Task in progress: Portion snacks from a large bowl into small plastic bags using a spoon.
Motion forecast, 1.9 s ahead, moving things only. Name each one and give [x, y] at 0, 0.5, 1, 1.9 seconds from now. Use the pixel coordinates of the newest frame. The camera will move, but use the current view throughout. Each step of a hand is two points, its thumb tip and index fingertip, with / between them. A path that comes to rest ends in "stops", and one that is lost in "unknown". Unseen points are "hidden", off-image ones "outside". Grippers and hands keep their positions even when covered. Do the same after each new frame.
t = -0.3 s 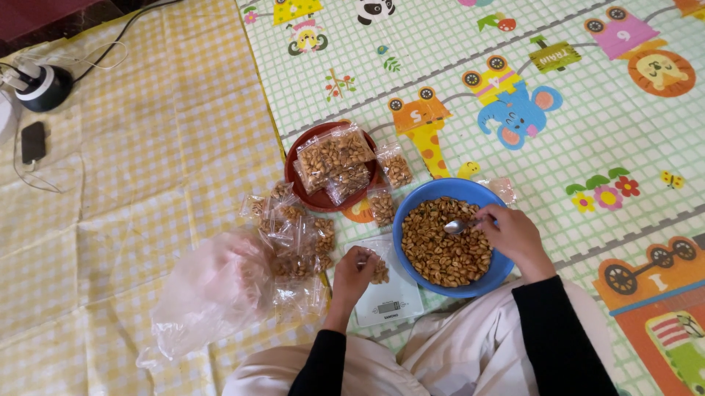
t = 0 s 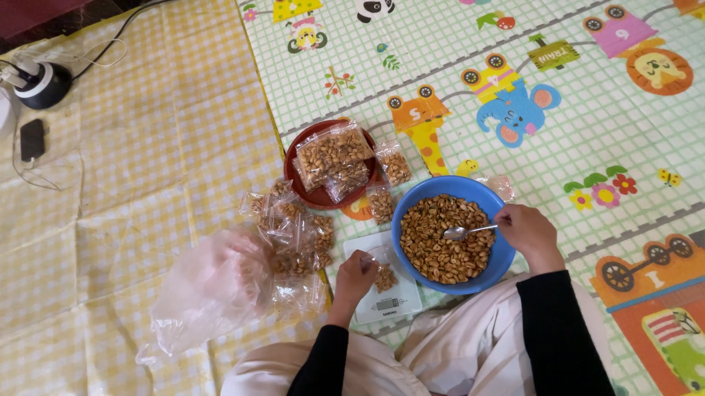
left hand: [379, 265]/[372, 262] [358, 255]/[357, 244] [356, 254]/[357, 244] [365, 262]/[363, 251]
right hand: [500, 220]/[496, 222] [493, 209]/[494, 207] [488, 210]/[486, 207] [484, 212]/[482, 208]

